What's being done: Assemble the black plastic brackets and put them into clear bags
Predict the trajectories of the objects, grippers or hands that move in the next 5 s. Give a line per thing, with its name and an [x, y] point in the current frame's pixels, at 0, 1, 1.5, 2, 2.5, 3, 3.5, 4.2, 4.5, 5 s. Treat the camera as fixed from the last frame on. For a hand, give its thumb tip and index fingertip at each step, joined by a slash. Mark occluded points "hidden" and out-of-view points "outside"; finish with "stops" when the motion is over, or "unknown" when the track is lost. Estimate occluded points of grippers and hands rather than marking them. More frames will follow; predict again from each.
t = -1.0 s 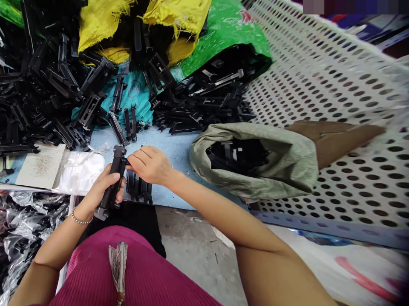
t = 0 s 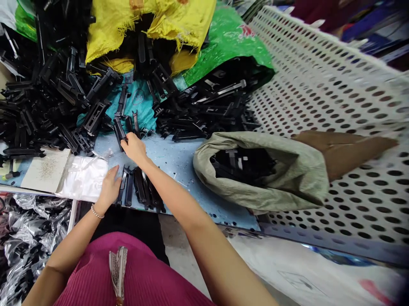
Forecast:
black plastic bracket: [155, 194] [155, 194] [155, 194] [155, 194] [155, 194] [155, 194] [162, 179] [166, 186] stops
black plastic bracket: [126, 186] [138, 187] stops
black plastic bracket: [120, 133] [108, 167] [123, 184] [127, 175] stops
black plastic bracket: [132, 123] [132, 123] [134, 122] [118, 153] [112, 171] [148, 204] [126, 180] [109, 165] [102, 146] [84, 165]
left hand: [124, 174]/[120, 163] [108, 164]/[106, 157] [121, 174]/[119, 166] [121, 153]/[118, 150] [109, 159]/[116, 164] [137, 214]/[126, 186] [125, 179]/[124, 178] [98, 183]/[98, 185] [93, 183]/[96, 187] [87, 180]/[88, 180]
right hand: [123, 142]/[124, 140] [120, 168]/[123, 174] [133, 137]/[137, 125] [132, 151]/[130, 150] [113, 190]/[118, 194] unknown

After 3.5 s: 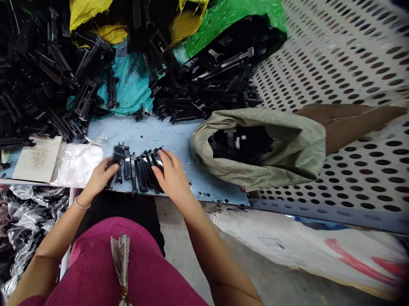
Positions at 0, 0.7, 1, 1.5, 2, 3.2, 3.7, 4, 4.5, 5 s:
black plastic bracket: [127, 163] [127, 163] [127, 163] [127, 163] [127, 163] [127, 163] [120, 162] [115, 157] [98, 151] [94, 175]
black plastic bracket: [117, 163] [107, 142] [99, 125] [88, 147] [86, 179] hidden hidden hidden hidden hidden
left hand: [120, 164]/[119, 163] [93, 170]/[94, 172] [89, 170]/[92, 174] [82, 168]/[82, 168] [75, 172]/[78, 156] [7, 220]/[5, 219] [73, 177]/[75, 178] [93, 164]/[90, 167] [90, 166]/[85, 164] [76, 165]/[82, 155]
right hand: [153, 167]/[152, 152] [111, 155]/[106, 157] [95, 144]/[101, 141] [99, 156]/[95, 157] [99, 189]/[99, 193] [92, 199]/[86, 195] [123, 168]/[129, 165] [120, 163]/[119, 159] [98, 159]/[101, 159] [102, 178]/[99, 182]

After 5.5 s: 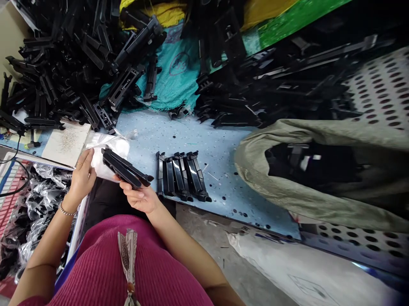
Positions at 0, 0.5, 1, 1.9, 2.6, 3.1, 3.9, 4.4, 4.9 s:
black plastic bracket: [183, 176] [183, 176] [183, 176] [183, 176] [183, 176] [183, 176] [171, 177] [155, 158] [137, 144]
black plastic bracket: [166, 174] [166, 174] [164, 172] [122, 148] [122, 170] [123, 164] hidden hidden hidden
black plastic bracket: [126, 168] [95, 181] hidden hidden hidden hidden hidden hidden hidden
clear plastic bag: [106, 156] [95, 179] hidden hidden hidden hidden hidden hidden hidden
left hand: [93, 168]/[94, 148] [100, 217]/[111, 204] [84, 195]/[85, 195] [106, 158]/[107, 157] [99, 157]/[104, 156] [109, 176]/[122, 163] [87, 194]/[88, 196] [113, 157]/[108, 158] [104, 157]/[103, 156]
right hand: [125, 176]/[115, 177] [110, 207]/[100, 197] [164, 179]/[168, 180] [124, 156]/[124, 155] [126, 179]/[124, 179] [123, 169]/[118, 173] [176, 167]/[163, 165] [154, 165]/[148, 163] [134, 153]/[130, 155]

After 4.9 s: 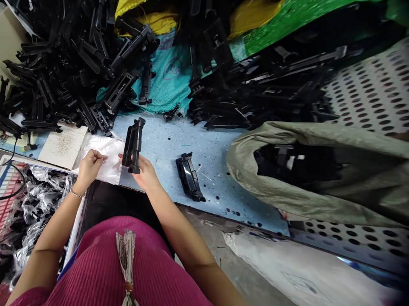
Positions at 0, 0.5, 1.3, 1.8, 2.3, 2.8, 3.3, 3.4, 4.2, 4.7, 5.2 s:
black plastic bracket: [190, 177] [190, 177] [190, 177] [190, 177] [160, 166] [143, 150] [122, 173] [121, 171] hidden hidden hidden
black plastic bracket: [133, 146] [127, 166] [122, 170] hidden hidden hidden hidden hidden hidden hidden hidden
black plastic bracket: hidden hidden hidden hidden hidden hidden hidden hidden [105, 121] [105, 121] [125, 132]
left hand: [102, 159]/[101, 158] [95, 159]/[103, 150] [101, 190]/[112, 180] [75, 219]/[78, 218] [112, 170]/[113, 168] [109, 161]/[108, 160] [99, 162]/[104, 146] [105, 176]/[117, 159] [85, 197]/[82, 194] unknown
right hand: [131, 155]/[127, 157] [125, 171]/[117, 176] [122, 177]/[114, 183] [165, 168]/[162, 160] [165, 175]/[160, 173] [139, 161]/[134, 162] [128, 183]/[121, 183] [121, 177]/[117, 179] [123, 184]/[119, 182] [117, 112]/[116, 118] [120, 144]/[124, 149]

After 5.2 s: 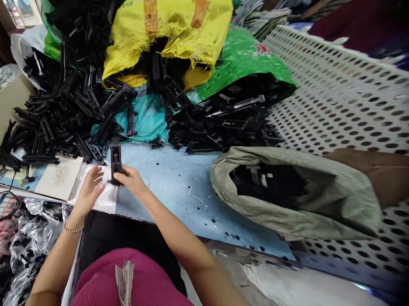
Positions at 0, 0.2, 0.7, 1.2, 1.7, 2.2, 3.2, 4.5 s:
black plastic bracket: [116, 164] [128, 190] [144, 192] [150, 195] [176, 203] stops
black plastic bracket: hidden hidden hidden [122, 137] [124, 143] [136, 190] [154, 202] [154, 202]
black plastic bracket: hidden hidden hidden hidden hidden [127, 119] [129, 124] [140, 198]
left hand: [100, 183]/[100, 167] [122, 175]/[135, 171] [143, 182]/[136, 170] [146, 183]/[140, 177] [124, 156]/[114, 147] [137, 171]/[135, 168] [132, 168]/[125, 157] [133, 187]/[131, 177]
right hand: [113, 173]/[117, 177] [135, 195]/[132, 212] [148, 177]/[146, 191] [132, 141]/[133, 144] [128, 159]/[130, 158] [139, 161]/[141, 166] [132, 134]/[132, 133] [120, 131]/[120, 126]

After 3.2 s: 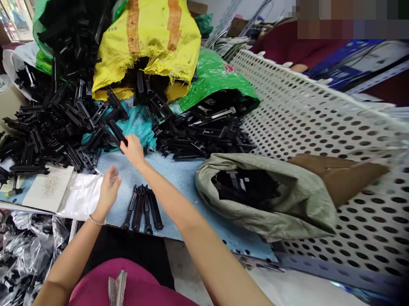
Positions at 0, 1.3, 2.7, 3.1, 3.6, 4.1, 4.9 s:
black plastic bracket: [152, 209] [152, 209] [152, 209] [152, 209] [152, 209] [152, 209] [165, 200]
black plastic bracket: [118, 133] [130, 206] [144, 208] stops
black plastic bracket: hidden [98, 137] [115, 190] [121, 205] hidden hidden [131, 205]
black plastic bracket: hidden hidden [143, 167] [140, 168] [143, 211] [128, 207] [114, 202]
left hand: [121, 176]/[115, 165] [124, 195]/[122, 185] [113, 180]/[117, 177] [115, 197]/[112, 187] [137, 189]/[143, 190] [120, 187]/[126, 196] [105, 184]/[116, 190]
right hand: [122, 142]/[122, 141] [110, 139]/[110, 135] [120, 207]/[123, 212] [145, 173]/[143, 167] [138, 195]/[131, 206] [133, 178]/[132, 194] [157, 209]/[154, 197]

